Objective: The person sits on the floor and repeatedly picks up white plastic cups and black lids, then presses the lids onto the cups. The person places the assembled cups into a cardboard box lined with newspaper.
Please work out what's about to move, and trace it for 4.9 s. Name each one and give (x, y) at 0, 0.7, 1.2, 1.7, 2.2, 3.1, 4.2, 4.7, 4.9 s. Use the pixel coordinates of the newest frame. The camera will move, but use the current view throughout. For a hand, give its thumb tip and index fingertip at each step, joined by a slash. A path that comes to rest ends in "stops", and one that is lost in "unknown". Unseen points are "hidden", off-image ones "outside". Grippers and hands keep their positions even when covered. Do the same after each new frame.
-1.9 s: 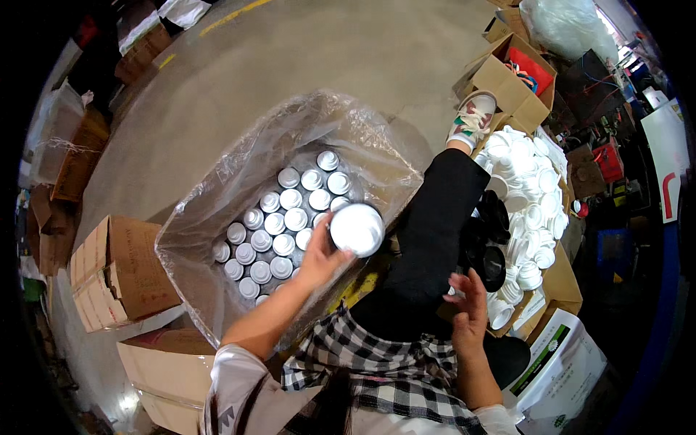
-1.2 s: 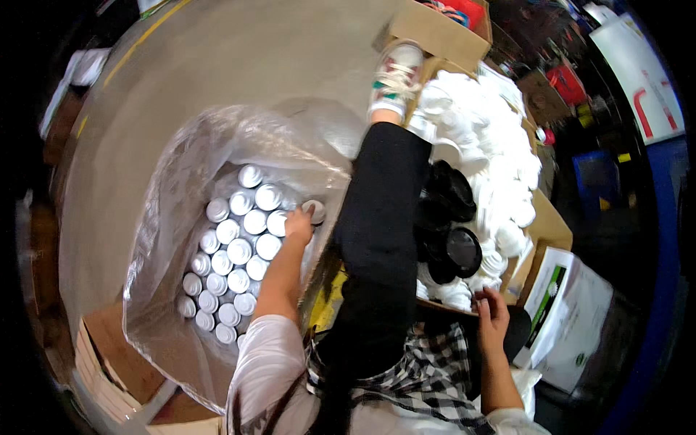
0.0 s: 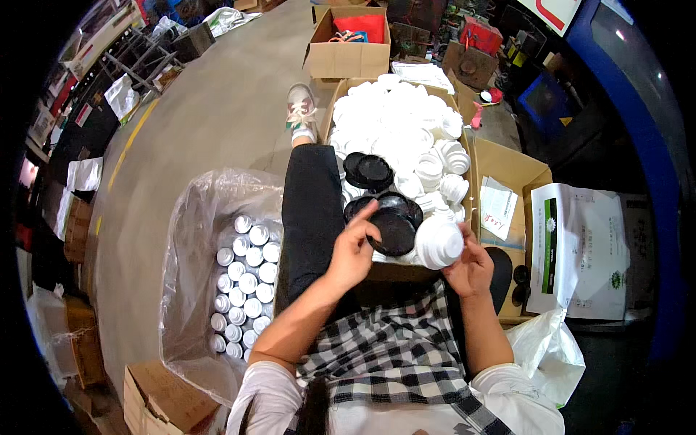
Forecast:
white plastic cup: (438, 241) (435, 265) (402, 294) (399, 297) (408, 294) (215, 243) (274, 226) stops
black plastic lid: (390, 232) (387, 270) (382, 277) (386, 270) (398, 274) hidden hidden hidden hidden
white plastic cup: hidden hidden hidden hidden hidden (445, 242) (464, 258) (469, 249) (466, 243)
left hand: (367, 241)/(378, 238) (352, 264)/(384, 253) (367, 275)/(392, 261) (369, 283)/(388, 260) (408, 307)/(398, 267) (210, 248)/(211, 245) (274, 241)/(269, 240) (389, 212)/(385, 198) (395, 226)/(376, 199)
right hand: (474, 241)/(457, 223) (461, 258)/(428, 247) (406, 313)/(421, 272) (403, 315)/(416, 276) (430, 290)/(424, 253) (453, 242)/(445, 230) (472, 253)/(470, 244) (476, 243)/(471, 237) (484, 245)/(467, 233)

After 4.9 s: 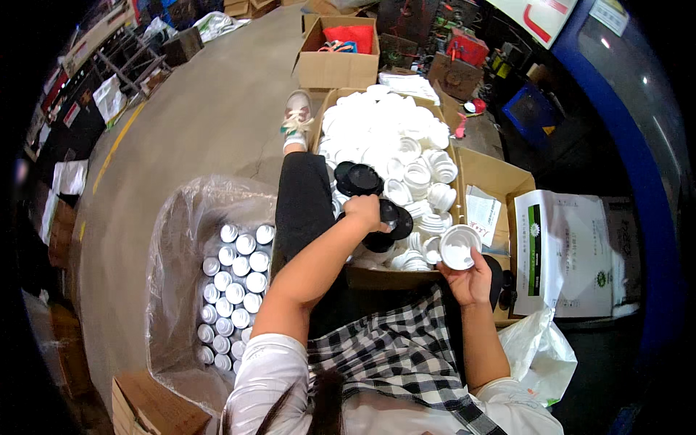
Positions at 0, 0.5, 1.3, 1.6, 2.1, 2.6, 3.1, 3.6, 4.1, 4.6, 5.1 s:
white plastic cup: (459, 247) (462, 256) (426, 275) (411, 280) (407, 283) (413, 280) (403, 275) (383, 260) (255, 241) (270, 261) (256, 228)
black plastic lid: (385, 215) (382, 247) (389, 273) (385, 272) (386, 272) (397, 270) (390, 268) hidden hidden hidden hidden
left hand: (388, 232)/(369, 206) (380, 232)/(385, 229) (358, 273)/(381, 250) (367, 284)/(380, 254) (371, 291)/(383, 258) (412, 299)/(396, 257) (406, 288)/(390, 260) (367, 242)/(373, 259) (253, 248)/(241, 241) (268, 255)/(261, 265) (254, 227)/(245, 226)
right hand: (477, 248)/(459, 238) (494, 269)/(475, 244) (416, 306)/(445, 272) (402, 310)/(428, 281) (396, 312)/(424, 281) (453, 254)/(422, 239) (425, 245)/(405, 252) (398, 246)/(391, 251) (397, 203)/(409, 191) (402, 206)/(410, 206) (408, 210)/(414, 212)

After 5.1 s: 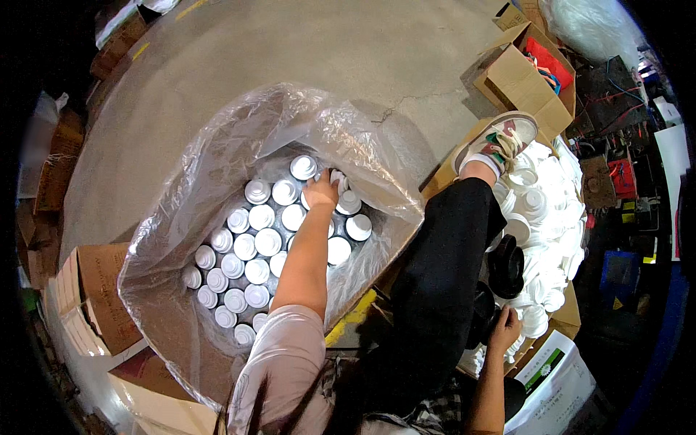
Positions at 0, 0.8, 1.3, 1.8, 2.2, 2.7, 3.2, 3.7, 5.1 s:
white plastic cup: hidden hidden hidden (529, 421) (505, 434) outside outside outside (341, 285)
black plastic lid: (492, 324) (493, 326) (523, 352) (493, 427) outside outside outside outside hidden
left hand: (337, 182)/(326, 170) (319, 201)/(321, 180) (393, 292)/(396, 279) (476, 386)/(498, 386) (474, 411)/(497, 403) (463, 404)/(496, 409) (474, 417)/(495, 412) (475, 424)/(492, 411) (330, 307)/(320, 275)
right hand: (506, 307)/(505, 309) (508, 308)/(505, 311) (542, 347)/(532, 348) (535, 411)/(535, 394) (477, 430)/(516, 393) outside/(519, 398) outside outside (508, 344)/(514, 336)

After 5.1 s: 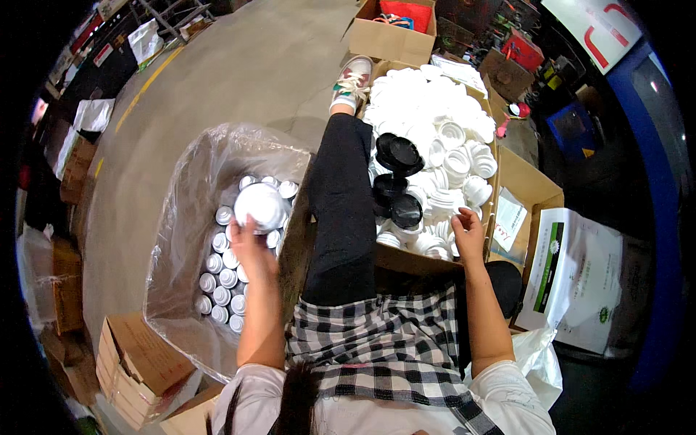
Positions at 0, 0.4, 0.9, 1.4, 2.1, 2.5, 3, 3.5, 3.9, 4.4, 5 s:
white plastic cup: (259, 208) (244, 242) (265, 218) (229, 198) stops
white plastic cup: hidden hidden hidden hidden (429, 214) (395, 282) (386, 290) (416, 287) (388, 290) (432, 264) (433, 284)
black plastic lid: (406, 211) (406, 211) (419, 211) (417, 210) (415, 236) (387, 316) (423, 276) (340, 321) (354, 319) (366, 303) (365, 311)
left hand: (250, 216)/(245, 208) (233, 240)/(238, 238) (264, 219)/(262, 228) (230, 204)/(228, 218) (347, 260)/(339, 228) (388, 284)/(397, 262) (363, 287)/(381, 263) (377, 302)/(352, 259) (360, 275)/(385, 266) (347, 278)/(384, 270) (337, 275)/(387, 274)
right hand: (453, 218)/(458, 210) (417, 209)/(434, 194) (442, 204)/(447, 202) (443, 205)/(447, 200) (448, 217)/(446, 206) (421, 274)/(412, 261) (440, 256)/(441, 240) (438, 271)/(407, 262) (381, 312)/(399, 265) (460, 263)/(426, 243) (429, 306)/(447, 256)

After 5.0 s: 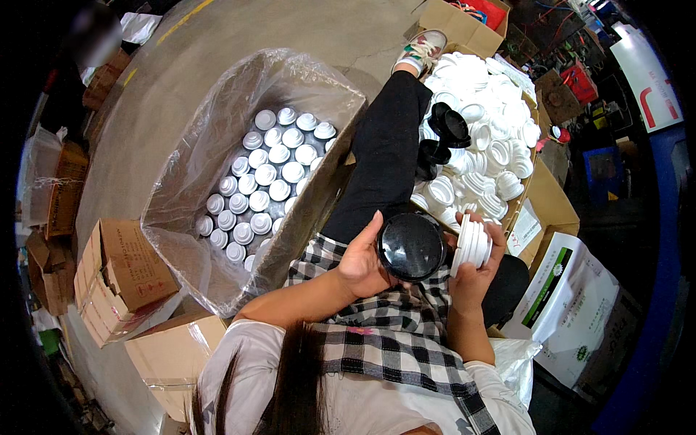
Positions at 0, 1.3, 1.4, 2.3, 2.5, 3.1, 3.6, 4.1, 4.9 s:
white plastic cup: (471, 245) (418, 244) (418, 243) (393, 216) (381, 221) (387, 213) stops
black plastic lid: (411, 246) (407, 231) (408, 232) (381, 211) (366, 211) hidden hidden hidden hidden
left hand: (375, 212)/(424, 225) (416, 258)/(413, 218) (415, 260)/(412, 215) (397, 229)/(376, 193) (366, 228)/(372, 203) (271, 234)/(266, 220) (273, 226)/(264, 216) (244, 239)/(246, 230) (254, 240)/(243, 230)
right hand: (465, 263)/(487, 224) (437, 244)/(440, 206) (451, 227)/(444, 197) (423, 183)/(402, 177) (376, 250)/(390, 191) (375, 232)/(397, 185) stops

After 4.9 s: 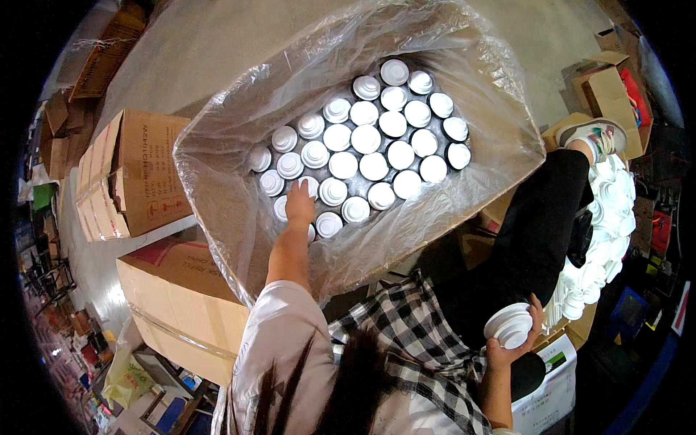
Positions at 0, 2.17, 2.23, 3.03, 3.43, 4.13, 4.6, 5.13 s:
white plastic cup: (509, 326) (506, 325) (507, 323) (507, 325) (503, 326) (528, 306) (527, 292) (527, 292)
left hand: (312, 200)/(305, 183) (324, 166)/(321, 146) (323, 168)/(321, 148) (381, 185)/(384, 166) (382, 178)/(385, 165) (396, 158)/(393, 140) (515, 353)/(526, 348) (501, 325)/(511, 325)
right hand: (488, 337)/(532, 306) (485, 334)/(530, 303) (486, 335)/(530, 304) (483, 339)/(528, 307) (477, 341)/(523, 309) (523, 307)/(540, 306) (560, 366)/(571, 367) (515, 327)/(512, 325)

